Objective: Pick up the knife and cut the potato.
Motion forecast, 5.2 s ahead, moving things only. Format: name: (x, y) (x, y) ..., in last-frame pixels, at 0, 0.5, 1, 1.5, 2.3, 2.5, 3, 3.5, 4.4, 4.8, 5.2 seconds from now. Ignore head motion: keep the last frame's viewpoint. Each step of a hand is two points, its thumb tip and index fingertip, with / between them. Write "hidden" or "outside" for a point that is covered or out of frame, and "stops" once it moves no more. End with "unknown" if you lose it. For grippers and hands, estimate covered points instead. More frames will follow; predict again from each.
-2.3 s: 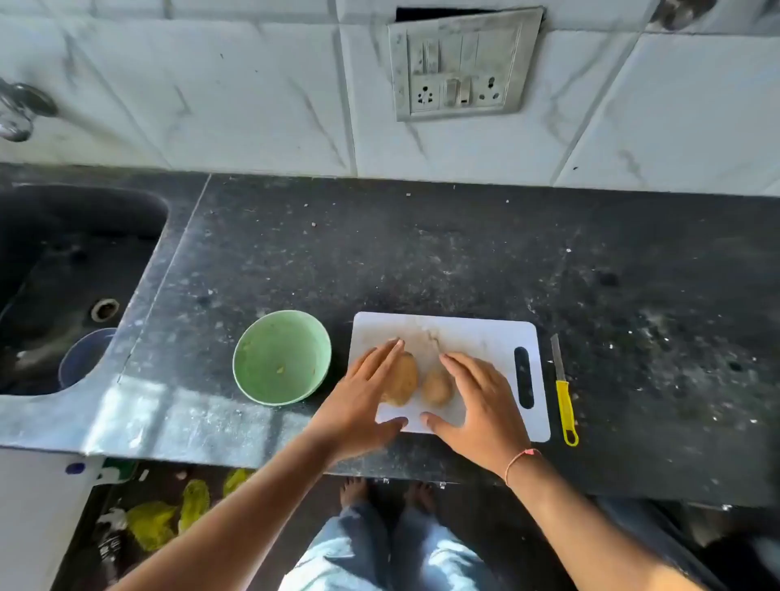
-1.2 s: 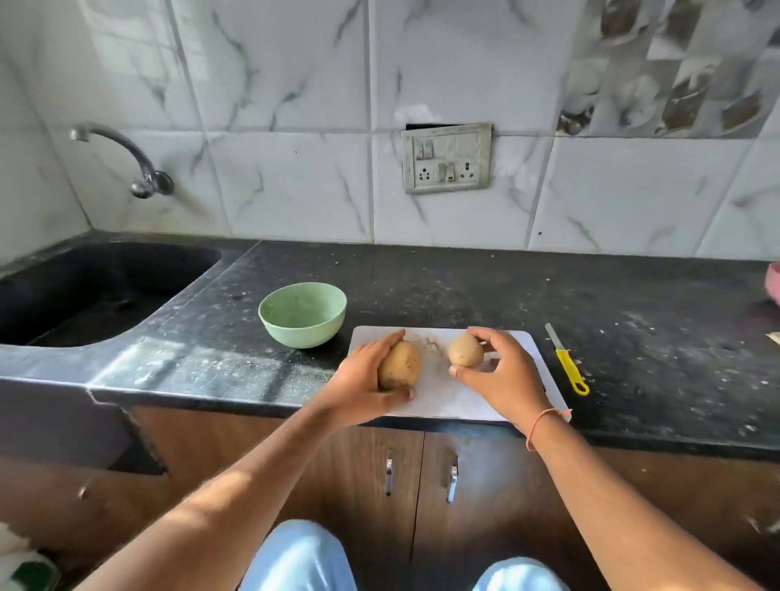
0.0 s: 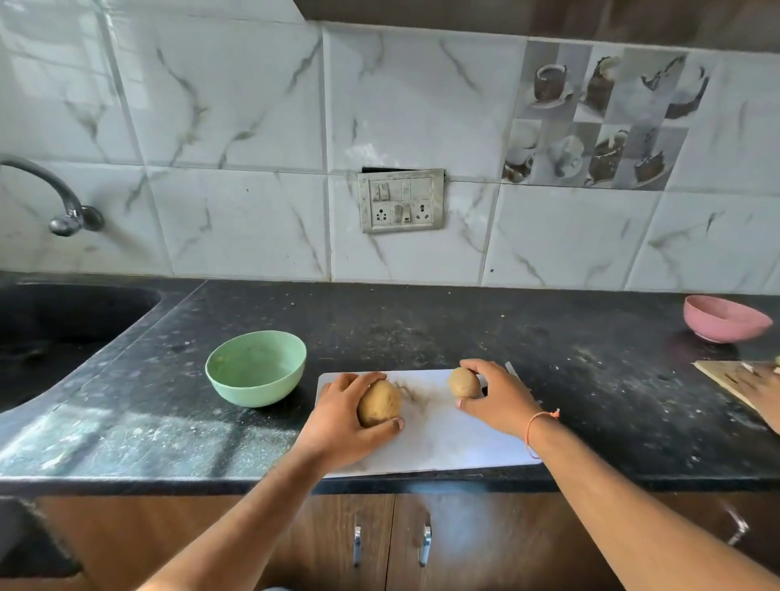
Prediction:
large potato: (379, 403) (371, 406) (368, 402) (366, 405) (366, 398) stops
yellow-handled knife: (513, 373) (513, 373) (528, 401) (525, 390) (419, 403) (401, 406) (398, 399) (394, 402) (384, 397) (385, 404) (385, 406)
left hand: (398, 422)/(383, 372) (385, 418)/(381, 381) (377, 429)/(372, 371) (374, 441)/(368, 369) (382, 423)/(363, 365) (381, 424)/(361, 373) (377, 414)/(357, 365) (377, 417)/(361, 371) stops
right hand: (458, 402)/(461, 365) (517, 398)/(524, 400) (529, 403)/(539, 408) (532, 395)/(530, 391) (426, 415)/(434, 427) (407, 415)/(418, 429) (404, 398)/(404, 411) (405, 402)/(404, 400) (391, 406)/(392, 405) (398, 410)/(393, 412) (397, 409)/(393, 415)

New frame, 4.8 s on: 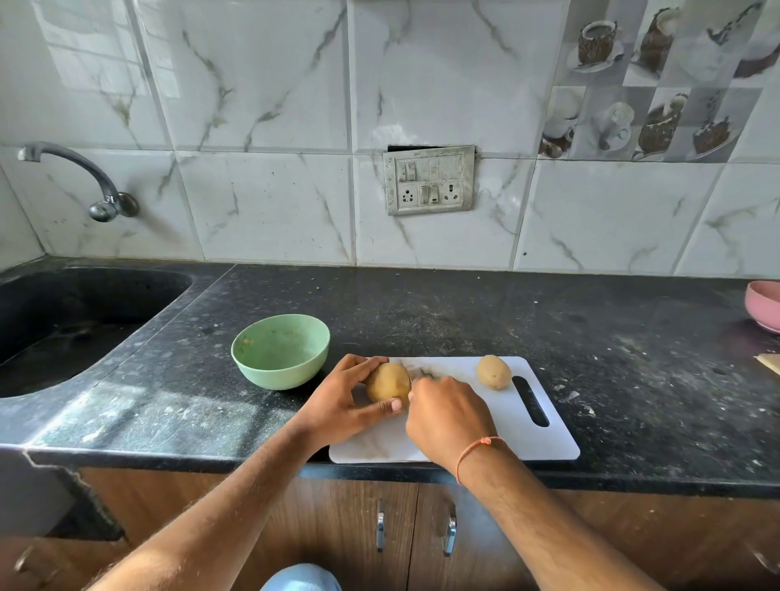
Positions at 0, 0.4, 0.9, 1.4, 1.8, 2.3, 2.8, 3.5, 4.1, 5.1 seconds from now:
yellow-handled knife: (411, 391) (411, 393) (414, 405) (456, 424) (427, 389) (404, 375) (399, 376) (413, 407) (410, 406) (442, 420)
right hand: (424, 398)/(419, 399) (423, 396)/(419, 403) (423, 409)/(421, 418) (471, 430)/(458, 414) (433, 389)/(438, 411) (401, 391)/(411, 389) (401, 393)/(410, 387) (430, 417)/(423, 416) (418, 413)/(416, 415) (449, 421)/(454, 431)

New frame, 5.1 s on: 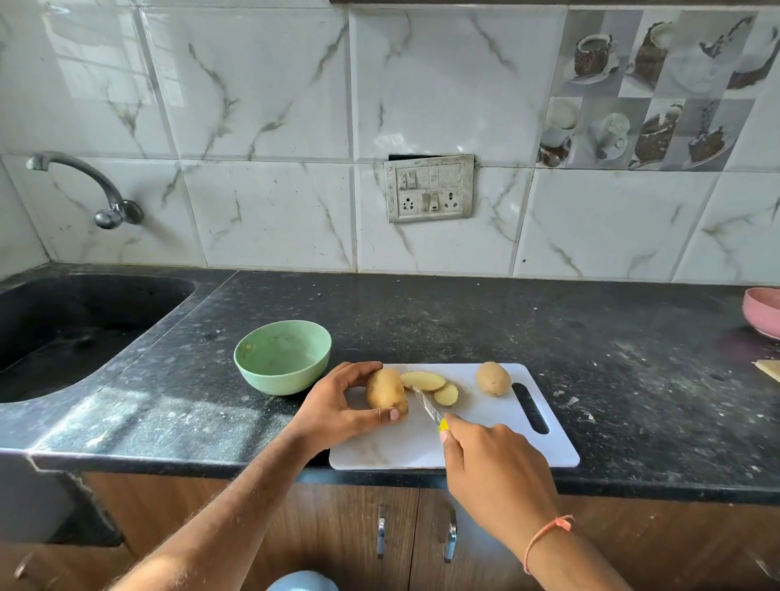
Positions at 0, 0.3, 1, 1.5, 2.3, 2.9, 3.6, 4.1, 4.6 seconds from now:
yellow-handled knife: (442, 425) (426, 399) (395, 376) (400, 391) (407, 415) (420, 455) (424, 443) (426, 438) (424, 424)
right hand: (449, 426)/(454, 437) (434, 396)/(437, 416) (401, 393)/(398, 387) (405, 400)/(411, 399) (421, 419)/(415, 420) (440, 469)/(428, 457) (434, 450)/(428, 409) (435, 441)/(429, 424) (429, 424)/(429, 429)

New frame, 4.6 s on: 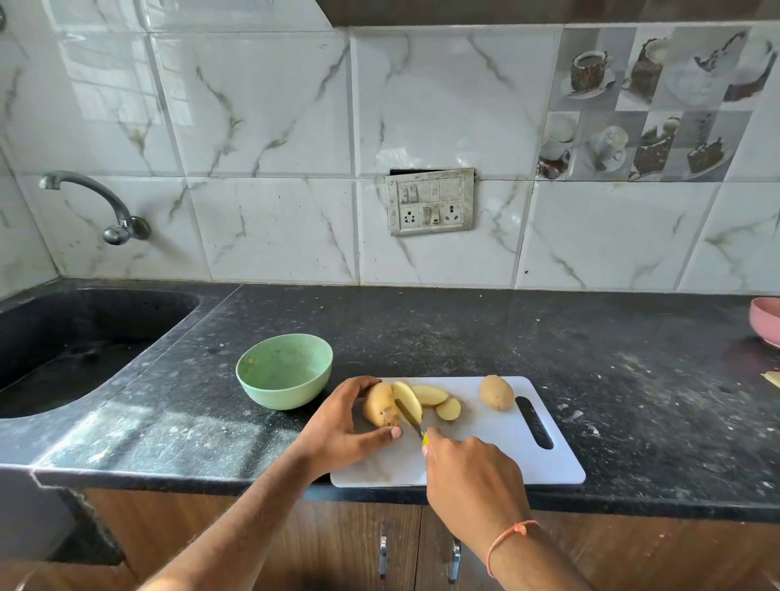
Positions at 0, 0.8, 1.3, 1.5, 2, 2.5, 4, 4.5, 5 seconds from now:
yellow-handled knife: (425, 439) (438, 437) (424, 406) (414, 404) (407, 424) (431, 413) (428, 410) stops
left hand: (401, 429)/(381, 384) (389, 414)/(373, 371) (400, 425)/(381, 373) (398, 427)/(380, 370) (399, 437)/(387, 371) (388, 435)/(373, 361) (399, 436)/(390, 384) (398, 442)/(380, 379) (396, 440)/(381, 381)
right hand: (430, 438)/(431, 444) (440, 437)/(441, 440) (425, 412)/(422, 404) (408, 410)/(414, 413) (410, 426)/(412, 437) (438, 419)/(434, 424) (428, 416)/(425, 405) (427, 418)/(421, 402) (427, 409)/(423, 399)

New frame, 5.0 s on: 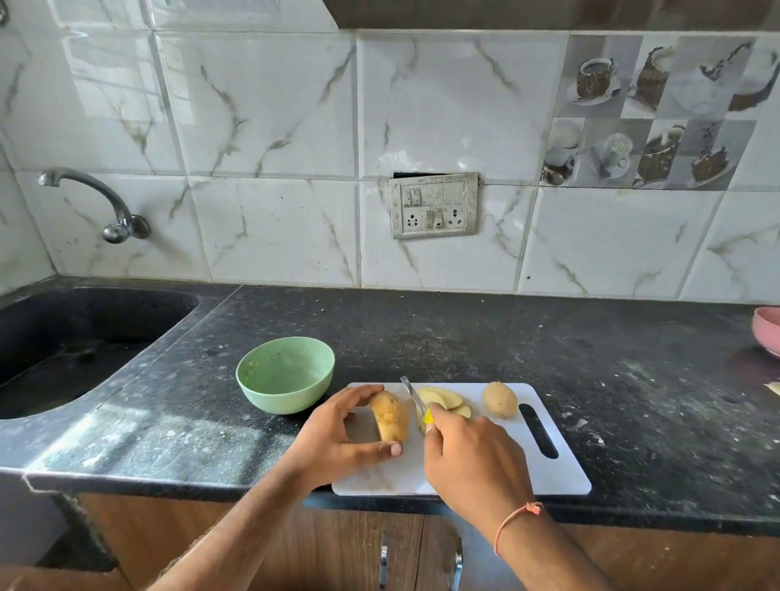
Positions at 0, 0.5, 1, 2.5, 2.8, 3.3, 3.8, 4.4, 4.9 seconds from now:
yellow-handled knife: (428, 417) (415, 422) (414, 426) (411, 411) (399, 408) (401, 413) (401, 420) (404, 439) (409, 460)
right hand: (432, 417)/(427, 406) (421, 424)/(414, 406) (425, 441)/(416, 422) (416, 417)/(416, 401) (396, 419)/(405, 408) (402, 421)/(408, 424) (406, 426)/(406, 432) (412, 453)/(411, 456) (433, 483)/(419, 430)

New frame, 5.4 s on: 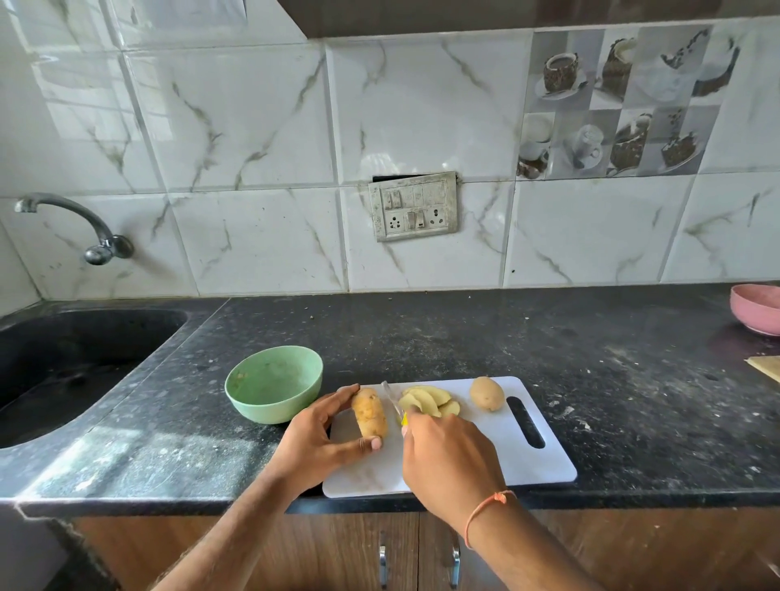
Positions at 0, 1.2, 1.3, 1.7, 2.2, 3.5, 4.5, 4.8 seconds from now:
yellow-handled knife: (405, 420) (374, 395) (375, 397) (379, 408) (383, 421) (385, 438) (395, 451) (389, 444)
left hand: (382, 445)/(358, 385) (385, 449)/(368, 387) (386, 449)/(368, 387) (385, 445)/(367, 389) (385, 447)/(362, 387) (382, 437)/(360, 390) (371, 418)/(369, 405) (372, 417)/(367, 403)
right hand: (414, 422)/(410, 427) (375, 415)/(382, 405) (376, 416)/(385, 415) (381, 426)/(382, 421) (393, 440)/(391, 436) (401, 468)/(394, 441) (412, 468)/(403, 441) (402, 462)/(397, 457)

